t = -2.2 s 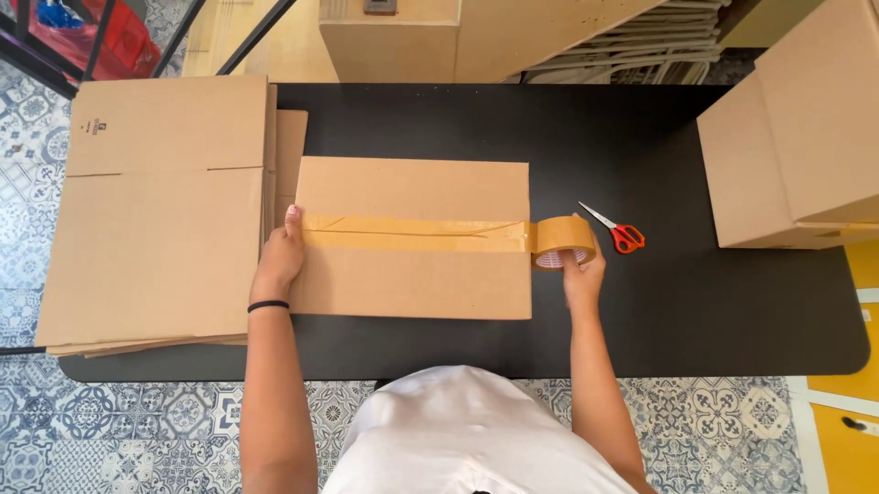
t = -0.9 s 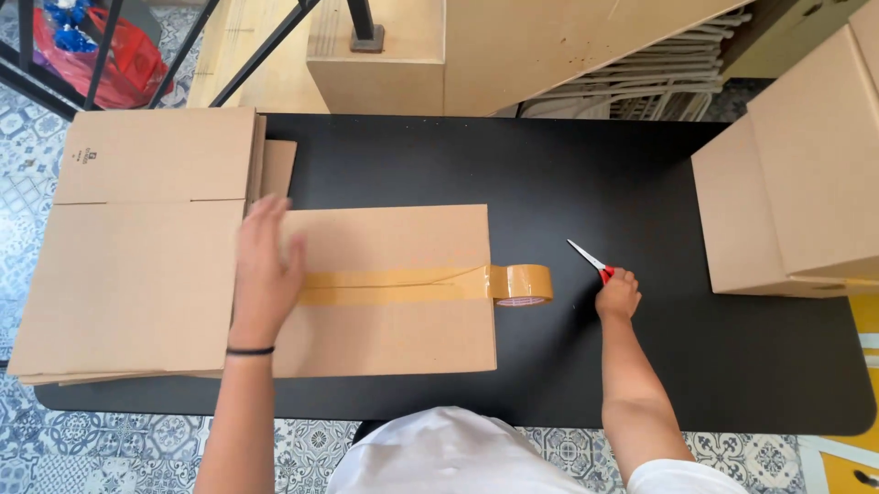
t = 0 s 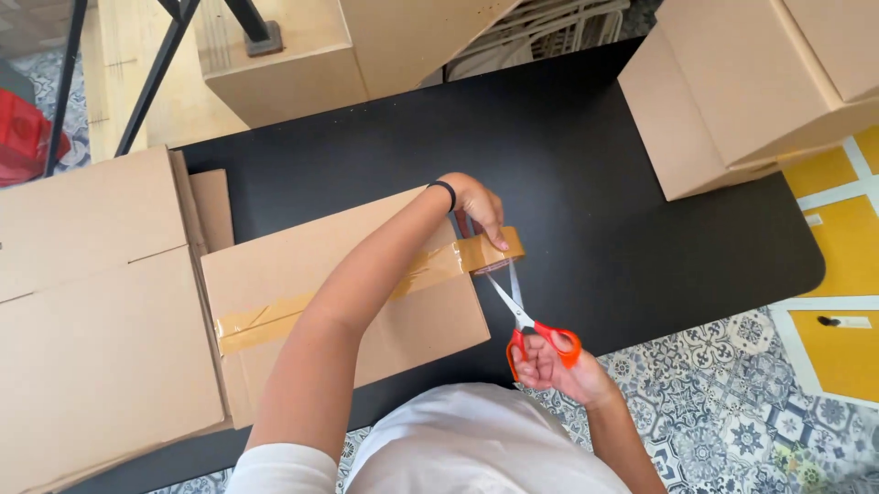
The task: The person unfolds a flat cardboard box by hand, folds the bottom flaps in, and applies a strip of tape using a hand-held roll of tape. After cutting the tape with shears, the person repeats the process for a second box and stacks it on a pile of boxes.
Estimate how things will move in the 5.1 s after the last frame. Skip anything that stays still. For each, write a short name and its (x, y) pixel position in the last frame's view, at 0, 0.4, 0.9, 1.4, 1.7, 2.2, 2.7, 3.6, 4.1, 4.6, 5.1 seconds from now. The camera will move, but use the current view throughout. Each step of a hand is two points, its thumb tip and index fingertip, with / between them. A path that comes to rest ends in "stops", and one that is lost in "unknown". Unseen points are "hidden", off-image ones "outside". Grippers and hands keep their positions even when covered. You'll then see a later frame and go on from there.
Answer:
brown cardboard box: (341, 305) (341, 305) (341, 305) (341, 305) (341, 305) (341, 305) (341, 305) (341, 305) (341, 305) (341, 305) (338, 282)
roll of brown packing tape: (496, 248) (498, 245) (499, 244) (505, 243) (505, 244) (515, 226) (535, 171) (85, 419) (102, 360) (127, 335) (132, 327)
red-handled scissors: (526, 322) (504, 312) (498, 311) (498, 310) (499, 310) (499, 310) (492, 317) (515, 285) (522, 298) stops
left hand: (508, 248)/(496, 248) (512, 243)/(500, 237) (512, 239)/(501, 234) (515, 235)/(505, 234) (515, 234)/(508, 234) (519, 223)/(514, 225) (523, 184)/(522, 177) (77, 463)/(83, 458) (105, 381)/(79, 386) (134, 353)/(117, 353) (113, 348)/(116, 340)
right hand: (552, 328)/(519, 360) (522, 323)/(498, 345) (506, 323)/(496, 340) (502, 328)/(498, 343) (502, 328)/(498, 343) (506, 329)/(500, 345) (492, 339)/(494, 347) (514, 296)/(532, 294) (396, 304)/(407, 252) (400, 301)/(424, 249) (426, 286)/(433, 273)

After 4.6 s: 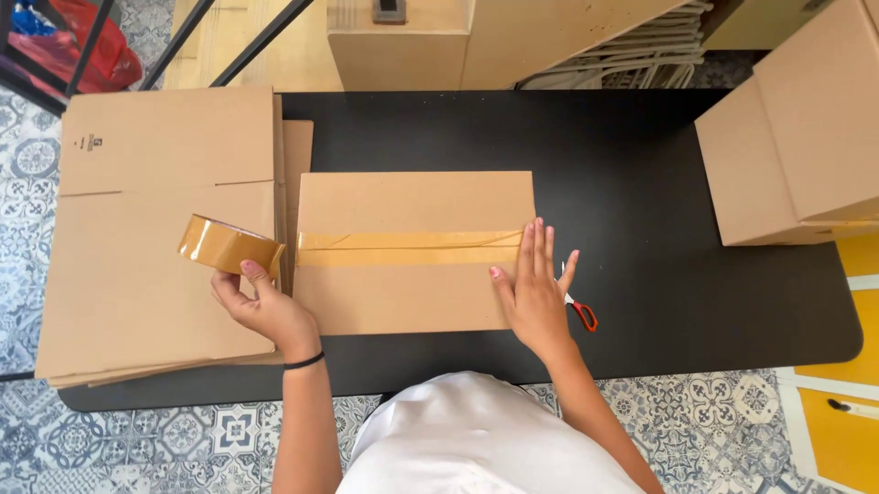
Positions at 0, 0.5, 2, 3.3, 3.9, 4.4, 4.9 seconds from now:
brown cardboard box: (415, 251) (418, 246) (422, 249) (417, 214) (413, 260) (409, 269) (417, 259)
roll of brown packing tape: (229, 246) (235, 240) (223, 272) stops
left hand: (243, 261)/(226, 258) (229, 250)/(227, 245) (244, 317)/(219, 309) (259, 247)/(271, 229) (298, 311)/(256, 290) (308, 368)/(285, 304) (308, 372)/(293, 302)
right hand: (495, 269)/(527, 226) (515, 263)/(513, 256) (514, 255)/(522, 241) (552, 228)/(522, 222) (519, 300)/(531, 243) (510, 313)/(520, 251) (496, 173)/(513, 166)

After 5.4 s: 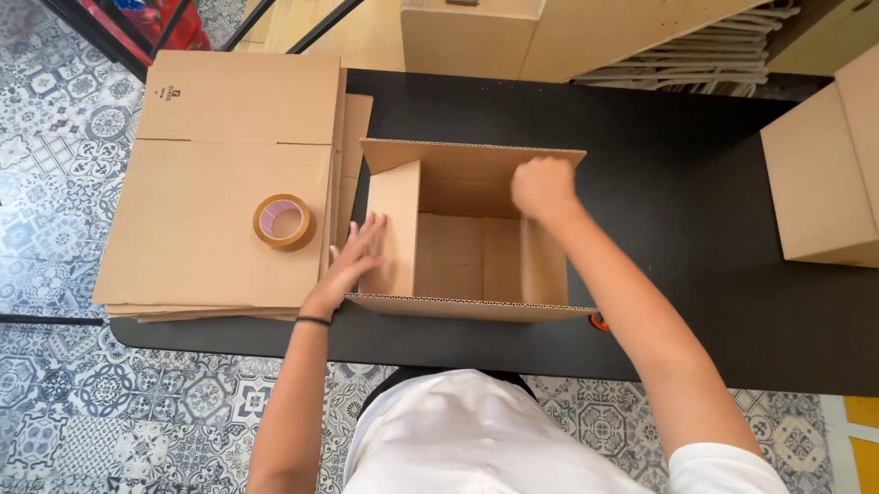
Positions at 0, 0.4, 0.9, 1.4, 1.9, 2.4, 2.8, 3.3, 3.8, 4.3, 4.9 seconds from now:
brown cardboard box: (470, 233) (468, 234) (469, 242) (480, 215) (484, 209) (479, 222) (479, 223) (478, 224) (476, 224) (478, 213) (478, 213)
left hand: (387, 267)/(388, 219) (405, 255)/(395, 211) (345, 320)/(396, 268) (387, 245)/(378, 224) (414, 216)/(398, 154) (468, 214)/(472, 185) (464, 232)/(469, 201) (462, 238)/(467, 203) (461, 238)/(463, 202) (322, 227)/(309, 198) (298, 228)/(242, 225)
right hand: (522, 182)/(530, 189) (552, 207)/(542, 195) (597, 340)/(550, 276) (547, 277)/(574, 262) (478, 276)/(494, 237) (472, 281)/(493, 238) (467, 257)/(494, 218) (464, 261)/(481, 224) (493, 249)/(519, 216) (573, 231)/(613, 204) (522, 193)/(536, 152)

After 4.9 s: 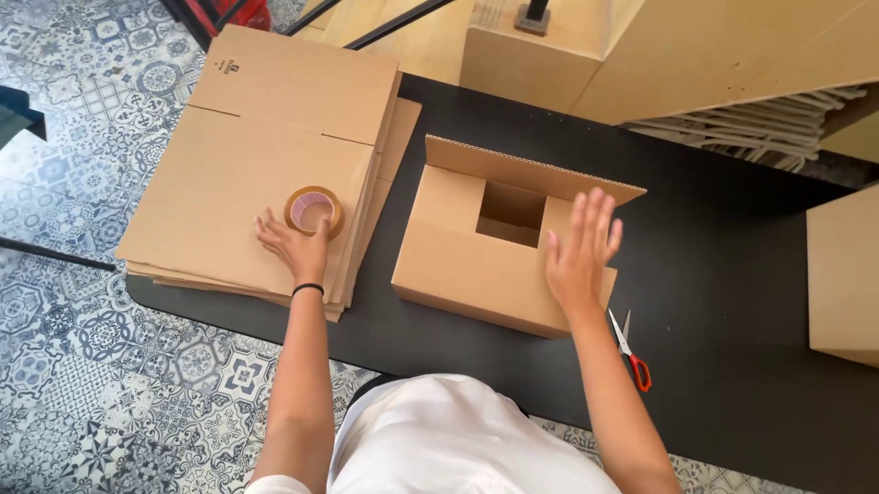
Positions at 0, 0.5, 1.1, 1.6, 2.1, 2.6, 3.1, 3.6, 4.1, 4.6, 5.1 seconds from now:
roll of brown packing tape: (313, 213) (315, 216) (313, 214) (313, 212) (316, 195) (380, 173) (382, 187) (383, 204) (464, 219) (465, 236) (478, 224)
left hand: (326, 221)/(273, 208) (304, 229)/(278, 229) (301, 226)/(289, 231) (302, 223)/(278, 225) (337, 219)/(325, 214) (399, 188)/(389, 180) (398, 189)/(385, 182) (405, 203)/(395, 197) (458, 237)/(450, 225) (446, 221)/(457, 210) (441, 215)/(446, 213)
right hand: (558, 233)/(581, 196) (536, 207)/(558, 172) (520, 250)/(520, 230) (512, 253)/(516, 233) (496, 265)/(494, 237) (494, 264)/(493, 236) unknown

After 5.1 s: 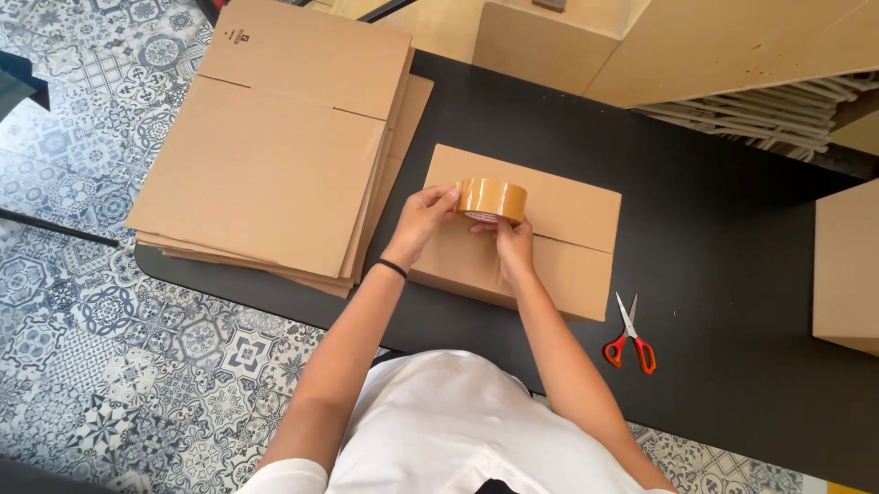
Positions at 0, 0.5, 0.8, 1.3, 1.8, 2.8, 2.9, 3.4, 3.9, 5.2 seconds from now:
roll of brown packing tape: (492, 202) (484, 204) (480, 201) (483, 207) (484, 209) (481, 204) (480, 203) (482, 191) (485, 203) (613, 224)
left hand: (458, 189)/(462, 188) (440, 190)/(438, 194) (383, 163)/(382, 166) (386, 182)/(387, 187) (399, 192)/(399, 198) (473, 273)/(472, 248) (485, 276)/(484, 245) (523, 267)/(519, 235) (513, 271)/(513, 243) (523, 263)/(521, 230)
right hand: (499, 215)/(494, 203) (497, 217)/(495, 203) (495, 216)/(513, 189) (503, 219)/(518, 187) (503, 222)/(515, 192) (492, 215)/(511, 189) (491, 213)/(510, 187) (491, 198)/(512, 173) (498, 212)/(515, 186) (636, 225)/(637, 203)

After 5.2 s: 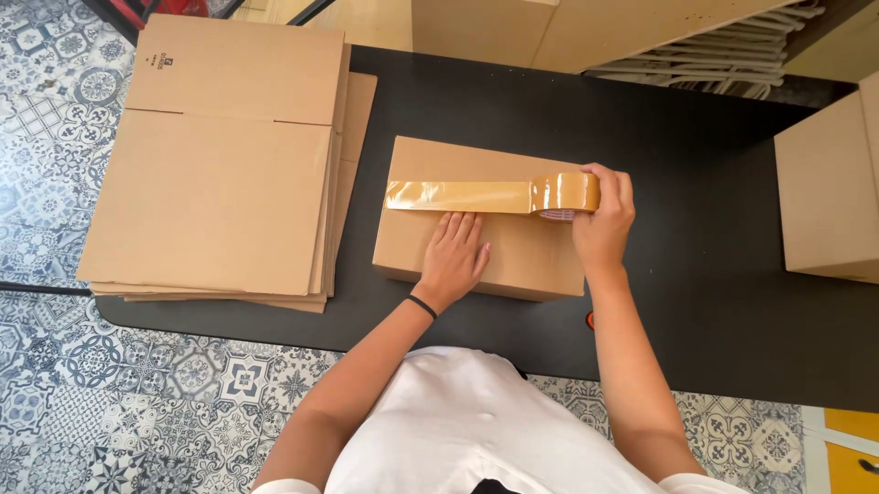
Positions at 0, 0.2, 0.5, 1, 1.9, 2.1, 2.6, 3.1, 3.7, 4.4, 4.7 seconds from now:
brown cardboard box: (483, 218) (483, 218) (483, 217) (484, 211) (484, 208) (484, 209) (485, 206) (487, 206) (489, 207) (453, 194) (453, 186)
roll of brown packing tape: (566, 195) (565, 190) (558, 186) (560, 185) (565, 188) (565, 204) (620, 223) (628, 228) (612, 235) (566, 223) (571, 224)
left hand: (487, 247)/(480, 214) (493, 242)/(485, 211) (495, 247)/(488, 221) (491, 249)/(493, 205) (494, 250)/(495, 205) (496, 245)/(492, 207) (495, 244)/(489, 214) (494, 242)/(484, 212) (491, 240)/(486, 215) (536, 237)/(500, 184) (574, 245)/(557, 193)
right hand: (588, 192)/(585, 170) (586, 186)/(585, 164) (579, 176)/(580, 156) (581, 179)/(582, 157) (589, 193)/(588, 165) (590, 208)/(588, 182) (645, 217)/(644, 194) (652, 217)/(646, 197) (637, 233)/(627, 208) (590, 219)/(575, 194) (591, 224)/(581, 197)

